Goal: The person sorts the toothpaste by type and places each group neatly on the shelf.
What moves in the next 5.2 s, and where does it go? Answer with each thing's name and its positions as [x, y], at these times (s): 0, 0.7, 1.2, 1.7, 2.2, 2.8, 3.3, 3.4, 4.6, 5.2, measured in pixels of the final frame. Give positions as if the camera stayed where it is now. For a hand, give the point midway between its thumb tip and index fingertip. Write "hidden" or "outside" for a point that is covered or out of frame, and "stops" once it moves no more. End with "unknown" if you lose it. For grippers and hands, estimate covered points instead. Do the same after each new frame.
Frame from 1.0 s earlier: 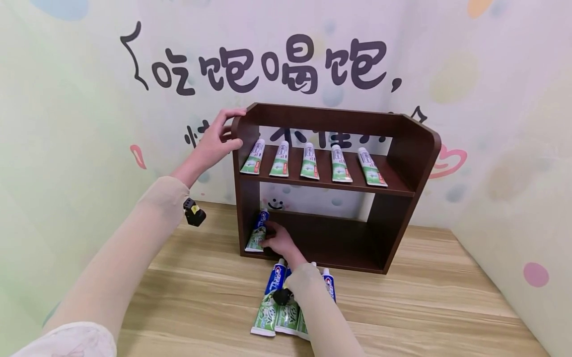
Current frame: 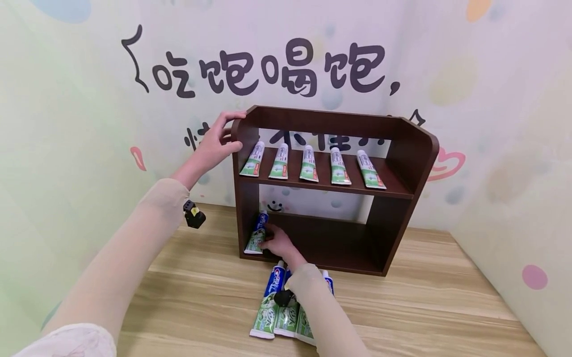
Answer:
blue and green toothpaste tube: [329, 285] [329, 285] [329, 285] [329, 285] [329, 285] [329, 285] [329, 285] [329, 285] [330, 311] [334, 306]
right hand: [261, 233] [271, 229] [282, 234] [296, 243] [312, 256] [321, 273] [323, 289] [323, 292] [324, 293] [327, 296]

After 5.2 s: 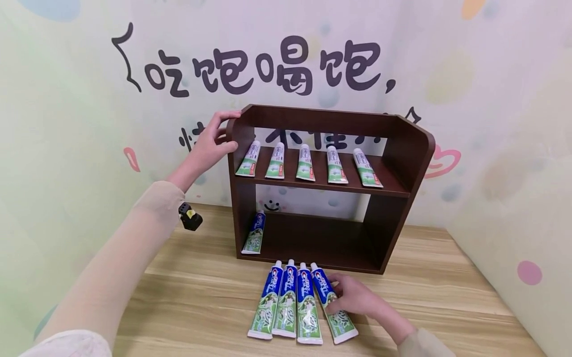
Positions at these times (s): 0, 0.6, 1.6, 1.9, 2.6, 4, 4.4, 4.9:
blue and green toothpaste tube: [332, 305] [330, 305] [329, 300] [328, 295] [320, 278] [292, 248] [286, 238] [283, 229]
right hand: [325, 296] [325, 294] [324, 288] [324, 284] [318, 267] [292, 239] [288, 230] [284, 223]

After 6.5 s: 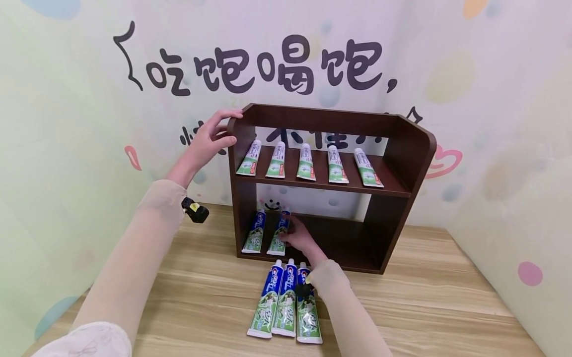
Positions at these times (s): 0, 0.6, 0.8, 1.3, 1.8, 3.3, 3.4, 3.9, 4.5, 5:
right hand: [280, 225] [280, 227] [279, 228] [279, 229] [279, 230] [281, 230] [282, 228] [286, 228] [293, 237] [301, 251]

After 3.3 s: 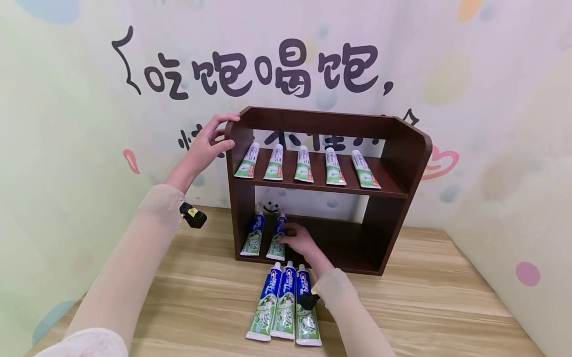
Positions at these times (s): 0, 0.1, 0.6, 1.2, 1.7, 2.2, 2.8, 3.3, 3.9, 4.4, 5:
right hand: [280, 232] [280, 230] [284, 230] [291, 239] [299, 253] [303, 266] [302, 282] [301, 289] [300, 289] [301, 289] [305, 292]

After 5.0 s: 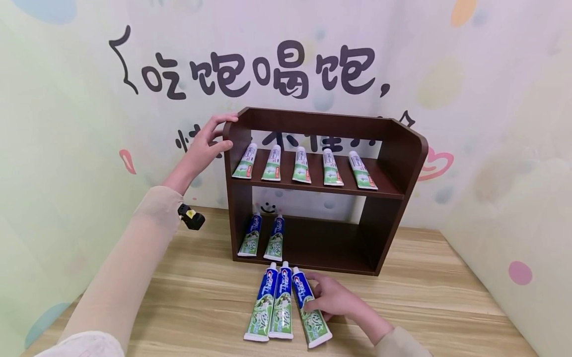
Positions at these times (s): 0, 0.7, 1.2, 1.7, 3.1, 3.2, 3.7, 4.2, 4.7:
blue and green toothpaste tube: [308, 309] [309, 299] [309, 288] [307, 273] [302, 244] [302, 242] [303, 234] stops
right hand: [303, 292] [304, 282] [305, 271] [304, 259] [303, 232] [303, 231] [305, 224] stops

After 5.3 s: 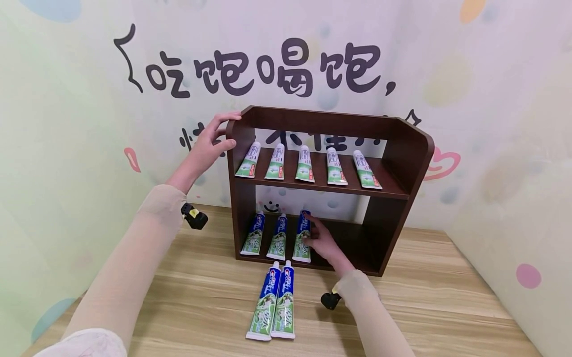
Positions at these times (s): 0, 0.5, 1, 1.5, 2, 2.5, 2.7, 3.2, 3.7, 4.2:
right hand: [303, 227] [302, 231] [303, 233] [303, 236] [304, 236] [304, 237] [304, 237] [306, 234] [308, 229] [298, 241]

